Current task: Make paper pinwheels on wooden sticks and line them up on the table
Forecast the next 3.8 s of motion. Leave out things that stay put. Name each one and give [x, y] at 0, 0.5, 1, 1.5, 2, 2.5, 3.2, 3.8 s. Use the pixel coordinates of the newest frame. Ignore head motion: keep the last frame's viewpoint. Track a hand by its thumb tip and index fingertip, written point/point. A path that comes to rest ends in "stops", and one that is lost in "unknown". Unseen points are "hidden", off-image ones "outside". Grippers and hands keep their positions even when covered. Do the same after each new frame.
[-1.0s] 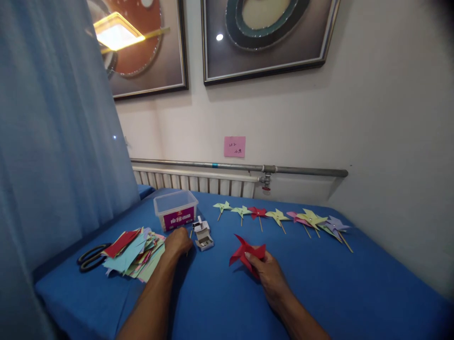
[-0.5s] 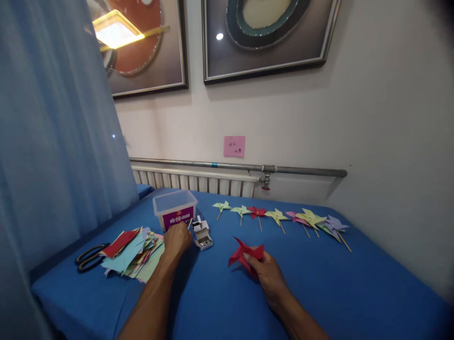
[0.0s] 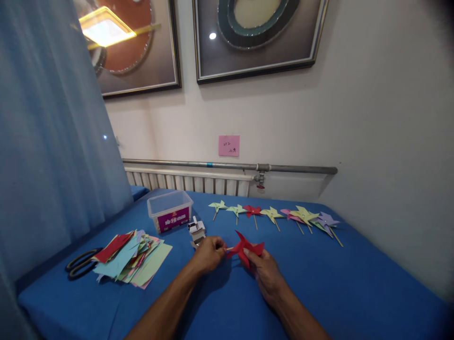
red paper pinwheel: [245, 249] [247, 250] [247, 249] [247, 249] [251, 245] [247, 238] [234, 221] [239, 243]
wooden stick: [228, 249] [231, 252] [231, 253] [233, 254] [233, 251] [235, 250] [230, 238] [231, 236]
left hand: [225, 249]/[227, 253] [232, 253]/[230, 255] [232, 253]/[228, 255] [234, 254]/[229, 256] [226, 253]/[228, 256] [227, 257]/[229, 261] [230, 246]/[228, 250] [237, 253]/[233, 253]
right hand: [242, 247]/[244, 246] [242, 247]/[244, 245] [242, 247]/[245, 247] [243, 247]/[248, 247] [248, 243]/[252, 243] [249, 240]/[253, 243] [237, 249]/[238, 256] [231, 256]/[234, 260]

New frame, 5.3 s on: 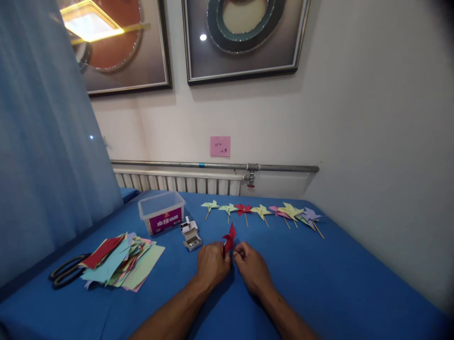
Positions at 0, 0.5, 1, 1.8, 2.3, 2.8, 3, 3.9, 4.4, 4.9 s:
red paper pinwheel: [229, 240] [227, 245] [230, 251] [231, 255] [233, 247] [248, 237] [247, 239] [243, 242] stops
wooden stick: hidden hidden [216, 257] [220, 250] [221, 247] [227, 248] [229, 243] [229, 251] stops
left hand: [226, 252]/[225, 254] [221, 245]/[220, 250] [220, 242]/[218, 246] [223, 245]/[222, 246] [223, 242]/[221, 247] [216, 251]/[216, 253] [219, 250]/[221, 253] [229, 250]/[227, 254] stops
right hand: [235, 252]/[235, 255] [236, 243]/[238, 246] [235, 242]/[235, 243] [229, 253]/[228, 248] [232, 246]/[234, 243] [244, 237]/[249, 238] [243, 237]/[248, 239] [239, 239]/[243, 240] stops

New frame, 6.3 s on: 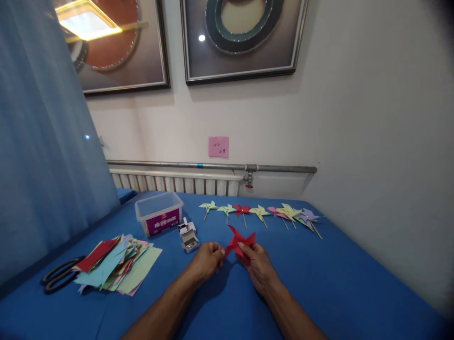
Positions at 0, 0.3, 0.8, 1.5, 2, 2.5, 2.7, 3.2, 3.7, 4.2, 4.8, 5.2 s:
red paper pinwheel: [240, 243] [241, 243] [241, 243] [241, 242] [241, 242] [245, 241] [246, 239] [240, 236] [231, 259] [227, 279] [225, 278] [226, 272]
wooden stick: [226, 254] [226, 254] [228, 253] [230, 252] [230, 253] [230, 253] [233, 253] [226, 250] [222, 233] [221, 234] [216, 241] [217, 242]
left hand: [225, 252]/[223, 257] [227, 252]/[224, 258] [229, 253]/[226, 258] [230, 252]/[226, 259] [229, 253]/[226, 258] [227, 256]/[225, 259] [225, 260]/[225, 264] [225, 256]/[222, 258] [220, 251]/[217, 251] [220, 249]/[217, 251] [214, 274]/[216, 265] [212, 273]/[219, 266]
right hand: [236, 241]/[241, 242] [236, 241]/[241, 243] [237, 241]/[241, 240] [237, 240]/[241, 241] [237, 240]/[241, 240] [241, 238]/[246, 238] [242, 238]/[248, 236] [248, 232]/[249, 235] [236, 237]/[237, 243] [236, 255]/[234, 255] [239, 264]/[233, 261] [235, 275]/[226, 262]

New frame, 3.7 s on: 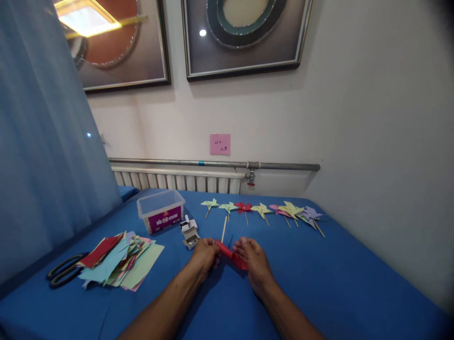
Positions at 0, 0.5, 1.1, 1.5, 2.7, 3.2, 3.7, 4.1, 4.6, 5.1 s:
red paper pinwheel: [233, 256] [229, 275] [227, 275] [228, 269] [228, 253] [231, 251] [233, 249] [231, 250] [232, 250] [241, 240]
wooden stick: [224, 230] [223, 232] [218, 239] [219, 239] [219, 238] [221, 237] [223, 237] [222, 236] [222, 237] [219, 239]
left hand: [222, 248]/[219, 248] [222, 246]/[219, 248] [216, 271]/[218, 262] [214, 270]/[221, 263] [214, 230]/[212, 237] [230, 249]/[223, 249] [232, 248]/[223, 249] [232, 248]/[223, 249] [232, 249]/[225, 250] [216, 237]/[216, 243]
right hand: [239, 234]/[239, 241] [238, 252]/[236, 252] [241, 261]/[235, 258] [238, 272]/[228, 259] [228, 251]/[225, 250] [230, 246]/[228, 246] [229, 247]/[226, 243] [228, 248]/[226, 245] [228, 249]/[227, 243] [238, 240]/[241, 241]

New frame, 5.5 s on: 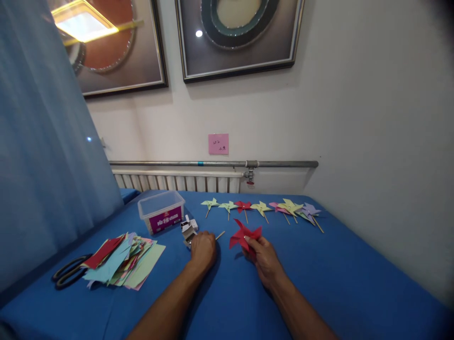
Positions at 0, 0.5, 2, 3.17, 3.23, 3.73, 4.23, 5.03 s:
wooden stick: [219, 236] [227, 246] [227, 246] hidden hidden hidden hidden hidden
left hand: [210, 240]/[213, 243] [227, 249]/[228, 251] [232, 246]/[226, 251] [234, 244]/[226, 253] stops

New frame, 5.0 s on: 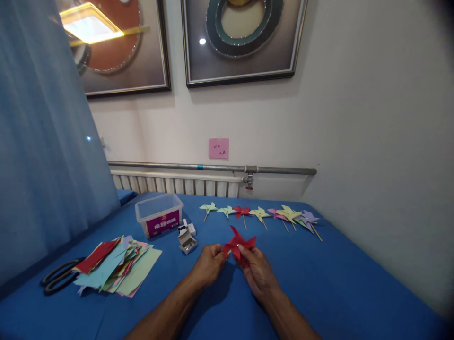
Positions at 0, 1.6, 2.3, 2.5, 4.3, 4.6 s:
red paper pinwheel: [238, 246] [247, 243] [233, 228] [227, 225] [220, 206] [217, 207]
wooden stick: hidden [235, 256] [227, 245] [222, 242] [218, 216] [215, 217]
left hand: [232, 249]/[224, 259] [227, 262]/[227, 268] [221, 255]/[223, 260] [217, 250]/[219, 255] [217, 223]/[216, 223] [215, 252]/[217, 254]

